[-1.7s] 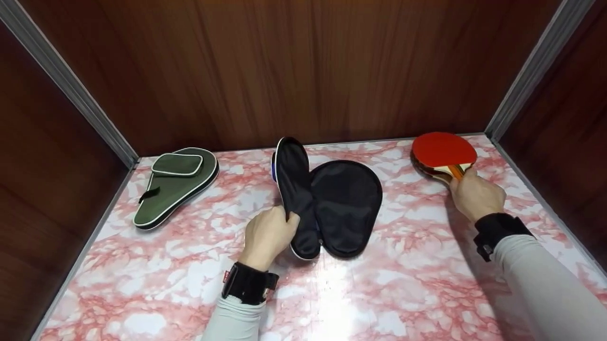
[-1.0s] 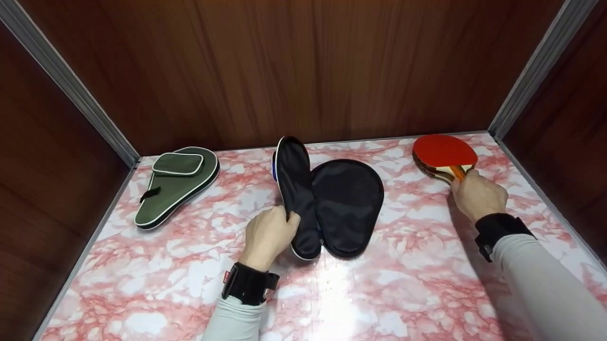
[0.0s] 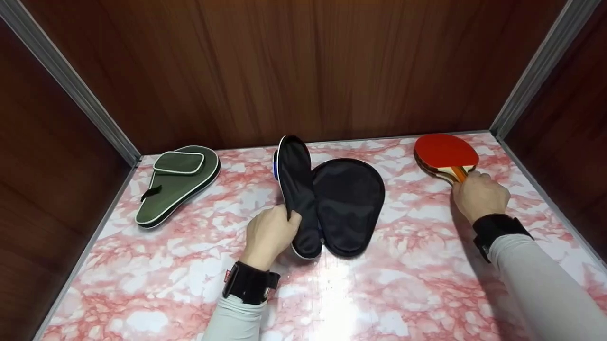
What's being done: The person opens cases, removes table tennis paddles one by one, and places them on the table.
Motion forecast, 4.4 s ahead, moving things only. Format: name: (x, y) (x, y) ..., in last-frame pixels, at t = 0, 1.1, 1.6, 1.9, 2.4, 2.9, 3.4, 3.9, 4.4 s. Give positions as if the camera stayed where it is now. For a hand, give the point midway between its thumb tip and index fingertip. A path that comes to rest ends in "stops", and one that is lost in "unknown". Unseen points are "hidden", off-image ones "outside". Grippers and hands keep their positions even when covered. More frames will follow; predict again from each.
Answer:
blue paddle case: (322, 199) (338, 198) (344, 195) (345, 198) (345, 200) (346, 200) (340, 198) (287, 182) (267, 176)
left hand: (296, 215) (333, 201) (356, 210) (362, 215) (369, 227) (366, 228) (353, 228) (308, 205) (287, 196)
right hand: (470, 183) (439, 174) (402, 188) (393, 191) (397, 194) stops

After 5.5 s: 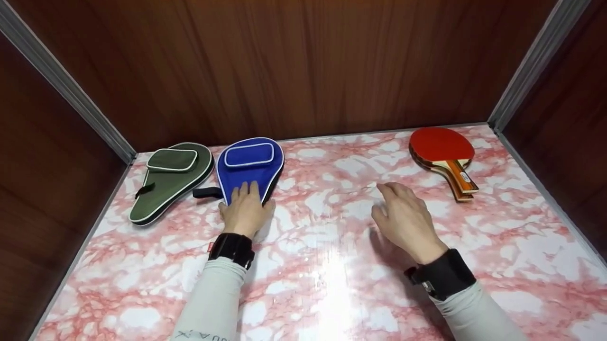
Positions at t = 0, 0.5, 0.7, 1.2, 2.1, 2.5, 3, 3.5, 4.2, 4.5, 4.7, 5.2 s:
green paddle case: (171, 178) (171, 178) (171, 178) (172, 177) (173, 180) (172, 180) (171, 180) (176, 175) (225, 171) (267, 177) (293, 188) (322, 206)
left hand: (268, 186) (223, 178) (202, 179) (166, 191) (179, 192) (184, 189) (184, 187) (187, 182) (232, 183) (270, 193) (293, 202) (319, 220)
right hand: (382, 192) (356, 203) (346, 210) unknown

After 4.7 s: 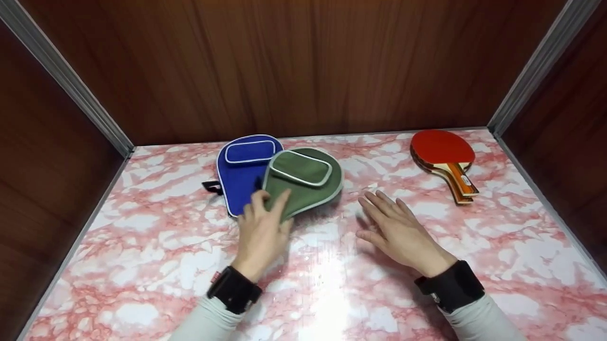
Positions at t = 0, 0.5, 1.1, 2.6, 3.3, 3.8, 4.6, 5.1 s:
green paddle case: (296, 187) (325, 205) (336, 218) (332, 225) (334, 230) stops
left hand: (295, 201) (321, 219) (322, 231) (336, 224) (336, 231) stops
right hand: (363, 212) (367, 207) (363, 212) (362, 183) (372, 192) (379, 195) (395, 209) (399, 217)

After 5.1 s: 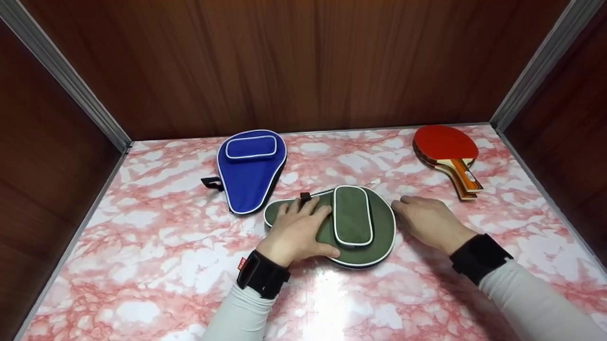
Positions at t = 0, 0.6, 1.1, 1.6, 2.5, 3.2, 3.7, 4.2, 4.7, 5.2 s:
green paddle case: (338, 226) (338, 226) (337, 223) (335, 214) (334, 211) (335, 211) (335, 211) (333, 206) (327, 200) (328, 200)
left hand: (339, 227) (339, 227) (341, 225) (338, 220) (338, 218) (338, 218) (338, 219) (336, 216) (334, 212) (335, 211)
right hand: (403, 213) (405, 224) (405, 228) (398, 202) (400, 210) (399, 225) (392, 235) (389, 219) (387, 199) (384, 205)

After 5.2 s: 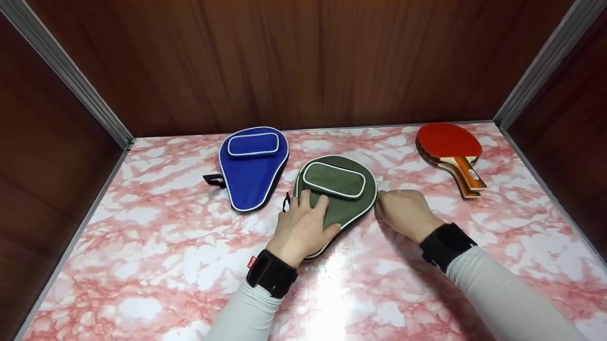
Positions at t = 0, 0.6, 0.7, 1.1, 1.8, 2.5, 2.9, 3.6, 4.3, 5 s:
left hand: (337, 208) (337, 209) (337, 209) (339, 210) (347, 218) (355, 217) (355, 217) (355, 217) (357, 219) (360, 220)
right hand: (386, 203) (378, 214) (377, 216) (371, 224) (376, 206) (375, 212) (376, 221) (374, 238) (388, 238) (390, 252)

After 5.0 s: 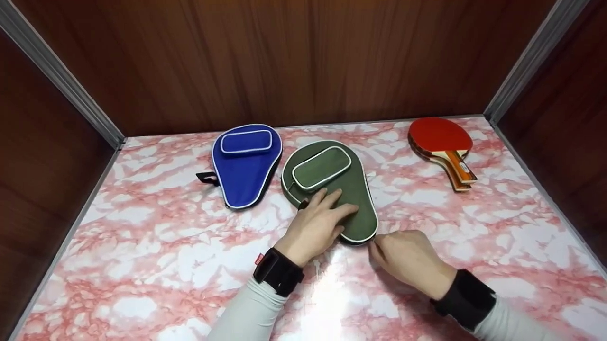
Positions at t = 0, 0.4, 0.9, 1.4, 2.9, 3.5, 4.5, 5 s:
left hand: (353, 214) (353, 214) (352, 214) (352, 212) (344, 202) (343, 205) (333, 200) (320, 203)
right hand: (383, 245) (374, 250) (359, 251) (351, 248) (370, 214) (370, 214) (367, 211) (366, 210)

